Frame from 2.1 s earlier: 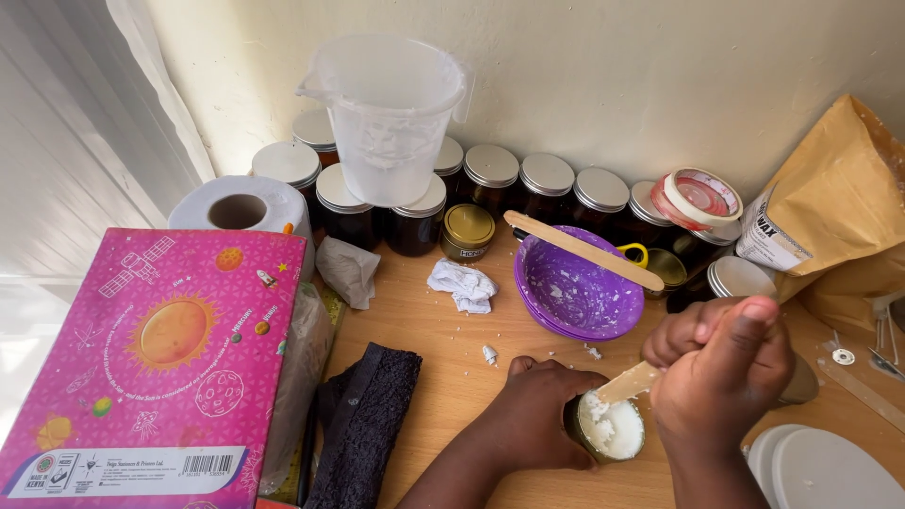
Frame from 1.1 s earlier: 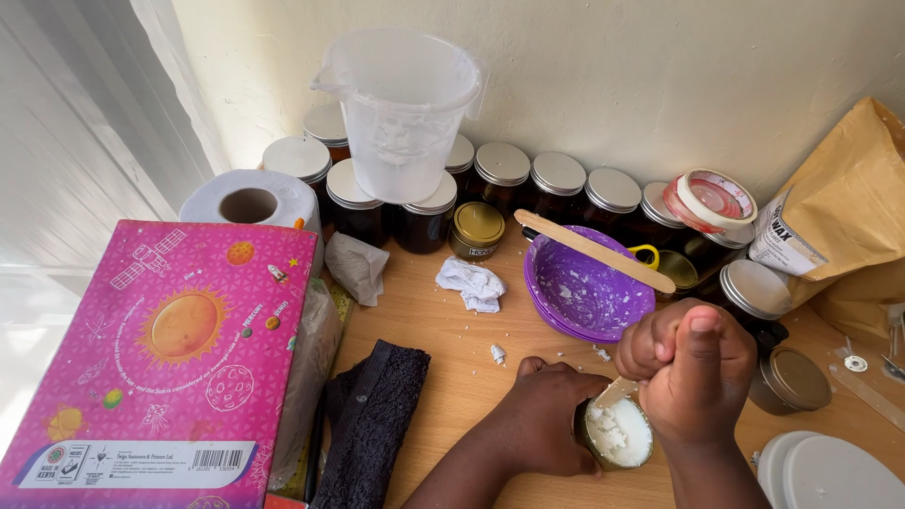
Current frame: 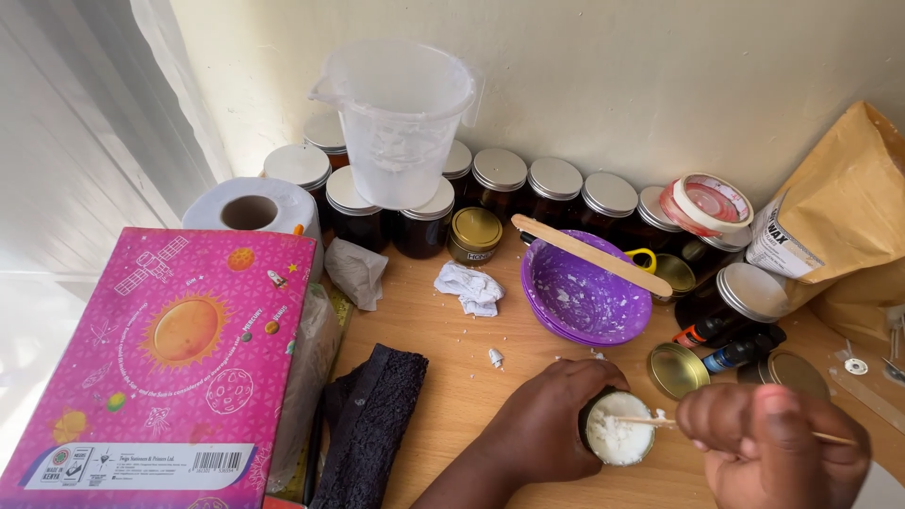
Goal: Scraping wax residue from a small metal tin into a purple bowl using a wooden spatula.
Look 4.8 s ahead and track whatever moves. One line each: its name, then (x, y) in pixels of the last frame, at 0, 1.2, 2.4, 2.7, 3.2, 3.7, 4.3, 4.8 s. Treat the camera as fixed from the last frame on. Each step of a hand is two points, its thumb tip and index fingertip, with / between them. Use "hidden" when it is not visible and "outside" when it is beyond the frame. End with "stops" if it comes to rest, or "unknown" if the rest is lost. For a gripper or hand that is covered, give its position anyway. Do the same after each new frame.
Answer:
small gold tin of white wax: (617, 427) (605, 292) (587, 270) (591, 272) (596, 272) (586, 270) (602, 279) (596, 260)
wooden spatula: (721, 428) (716, 363) (621, 371) (632, 365) (655, 370) (647, 354) (738, 350) (716, 334)
left hand: (604, 451)/(624, 391) (565, 312)/(616, 251) (544, 289)/(584, 244) (553, 287)/(577, 262) (559, 295)/(588, 254) (552, 292)/(573, 259) (560, 279)/(625, 246) (565, 277)/(636, 258)
right hand: (774, 399)/(769, 457) (728, 364)/(714, 366) (620, 393)/(582, 359) (631, 388)/(598, 361) (649, 375)/(620, 363) (645, 384)/(616, 362) (722, 360)/(705, 349) (742, 324)/(719, 323)

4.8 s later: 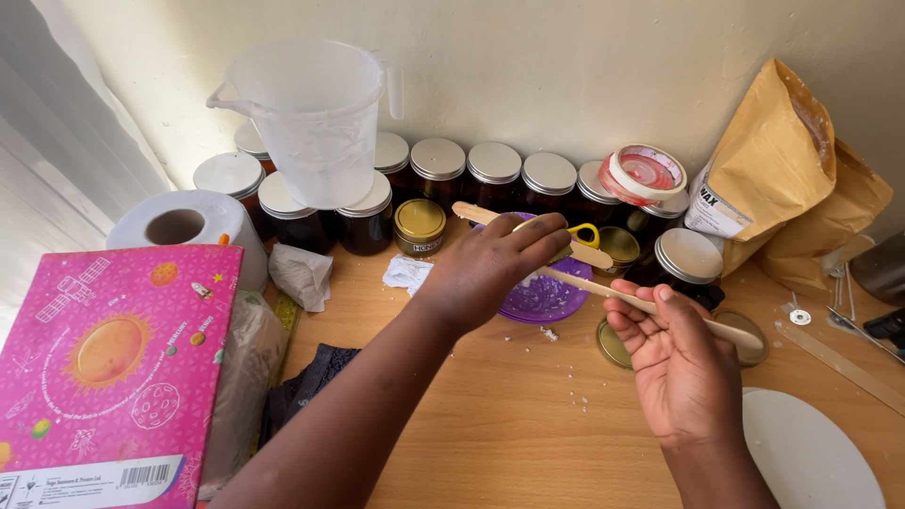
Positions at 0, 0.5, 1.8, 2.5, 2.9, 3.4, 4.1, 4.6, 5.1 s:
small gold tin of white wax: (529, 243) (541, 257) (564, 263) (516, 212) (508, 238) (540, 261) (564, 270) (553, 280) (552, 339)
wooden spatula: (643, 304) (645, 328) (657, 295) (646, 284) (677, 288) (644, 314) (657, 309) (647, 296) (623, 307)
left hand: (502, 263)/(565, 238) (508, 265)/(568, 232) (551, 259)/(600, 248) (513, 249)/(510, 177) (523, 273)/(495, 217) (544, 290)/(518, 248) (577, 306)/(545, 265) (553, 333)/(534, 274) (508, 372)/(572, 332)
right hand: (665, 292)/(646, 294) (629, 335)/(659, 315) (687, 282)/(673, 285) (702, 294)/(667, 284) (727, 302)/(702, 288) (683, 322)/(670, 318) (700, 314)/(682, 310) (689, 293)/(677, 292) (668, 290)/(655, 287)

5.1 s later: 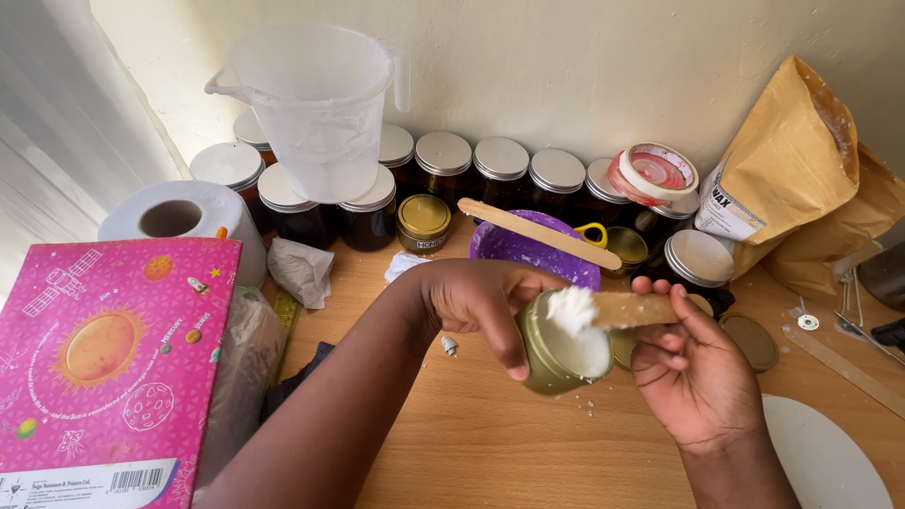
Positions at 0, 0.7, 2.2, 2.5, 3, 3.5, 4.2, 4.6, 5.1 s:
small gold tin of white wax: (564, 341) (542, 424) (535, 432) stops
wooden spatula: (633, 308) (622, 310) (475, 289) (474, 293) (451, 310) (462, 293) (497, 288) (468, 280) (455, 285)
wooden spatula: (540, 233) (540, 233) (529, 242) (531, 232) (598, 273) (597, 284) (557, 288) (549, 280) (554, 276)
left hand: (518, 374)/(583, 333) (547, 494)/(538, 377) (502, 290)/(485, 330) (479, 291)/(487, 321) (456, 309)/(456, 289) (442, 277)/(466, 261) (468, 273)/(506, 258) (435, 267)/(480, 255) (415, 271)/(468, 259)
right hand: (680, 292)/(667, 288) (627, 318)/(624, 298) (576, 272)/(585, 258) (560, 277)/(551, 225) (603, 332)/(591, 309) (627, 330)/(591, 348) (606, 315)/(584, 356) (592, 311)/(583, 355) (584, 307)/(577, 342)

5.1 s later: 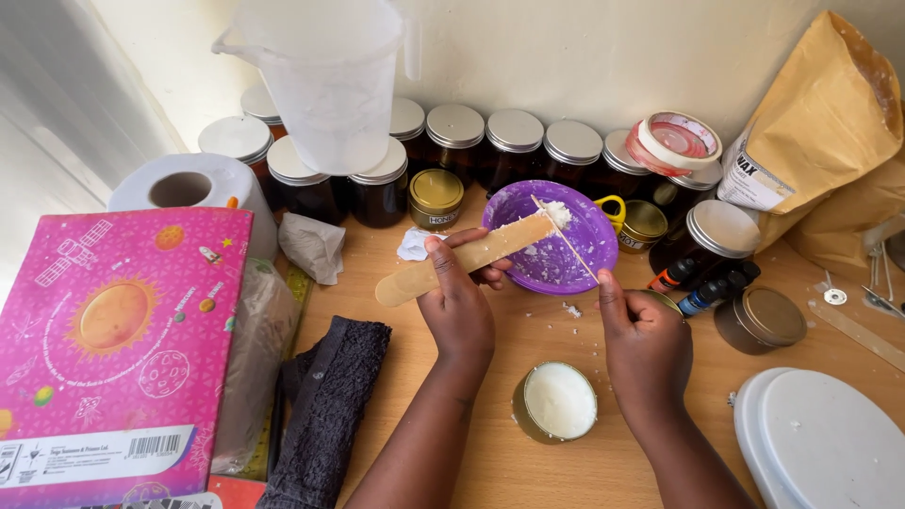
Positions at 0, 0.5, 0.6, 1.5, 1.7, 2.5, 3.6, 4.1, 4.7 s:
wooden spatula: (471, 256) (475, 256) (472, 257) (475, 247) (480, 247) (483, 251) stops
wooden spatula: (571, 249) (591, 241) (584, 245) (561, 248) (561, 247) (563, 252) (562, 245) (580, 242) (592, 240)
left hand: (430, 242)/(484, 229) (425, 247)/(481, 237) (425, 247)/(478, 236) (445, 232)/(488, 216) (439, 233)/(492, 219) (444, 232)/(498, 230) (447, 233)/(507, 232) (430, 236)/(499, 239) (420, 238)/(491, 237)
right hand: (604, 278)/(596, 315) (620, 271)/(603, 310) (617, 275)/(596, 309) (592, 289)/(586, 274) (596, 289)/(587, 275) (591, 293)/(586, 281) (594, 293)/(591, 279) (606, 284)/(605, 270) (616, 282)/(609, 274)

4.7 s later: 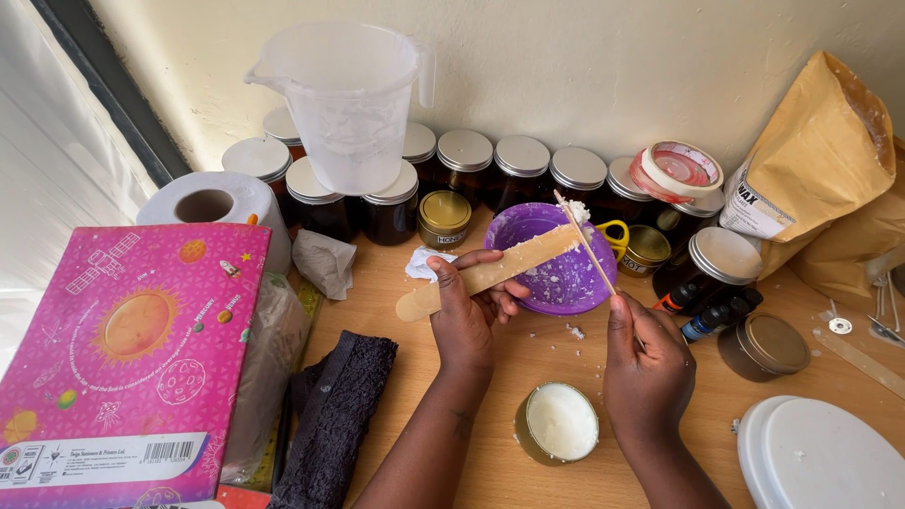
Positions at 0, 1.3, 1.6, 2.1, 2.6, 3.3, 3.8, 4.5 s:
wooden spatula: (491, 273) (481, 272) (480, 276) (484, 270) (486, 273) (485, 270) (488, 268) (472, 264)
wooden spatula: (595, 263) (569, 270) (569, 273) (551, 279) (552, 276) (553, 276) (555, 273) (588, 262)
left hand: (429, 258)/(497, 258) (506, 252)/(503, 280) (469, 248)/(493, 265) (454, 255)/(489, 241) (457, 255)/(493, 246) (450, 254)/(492, 246) (452, 253)/(490, 241) (420, 258)/(466, 245)
right hand: (619, 305)/(612, 297) (600, 313)/(593, 301) (598, 313)/(590, 299) (586, 314)/(576, 296) (588, 313)/(577, 294) (586, 315)/(579, 295) (591, 313)/(583, 294) (612, 304)/(607, 293)

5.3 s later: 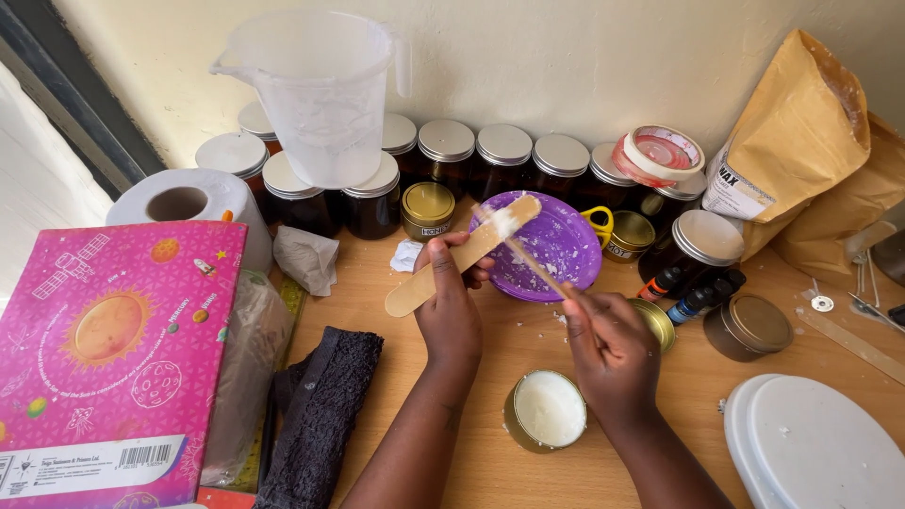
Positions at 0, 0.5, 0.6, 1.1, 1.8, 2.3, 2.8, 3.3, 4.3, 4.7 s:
wooden spatula: (462, 256) (471, 261) (476, 260) (483, 267) (499, 278) (499, 270) (478, 264) (481, 267) (462, 263) (467, 266)
wooden spatula: (539, 270) (568, 251) (570, 249) (573, 247) (575, 262) (568, 267) (572, 270) (595, 255) (575, 255) (580, 252)
left hand: (433, 244)/(464, 243) (443, 243)/(474, 252) (449, 243)/(479, 254) (454, 248)/(485, 265) (527, 257)/(515, 279) (526, 255)/(515, 264) (501, 240)/(497, 254) (495, 249)/(485, 241) (444, 245)/(459, 248) (458, 251)/(461, 251)
right hand: (569, 307)/(566, 282) (599, 291)/(589, 278) (601, 290)/(593, 278) (602, 290)/(592, 279) (581, 293)/(600, 272) (580, 298)/(600, 279) (595, 304)/(613, 282) (609, 288)/(627, 270) (599, 293)/(593, 277) (617, 287)/(655, 260)

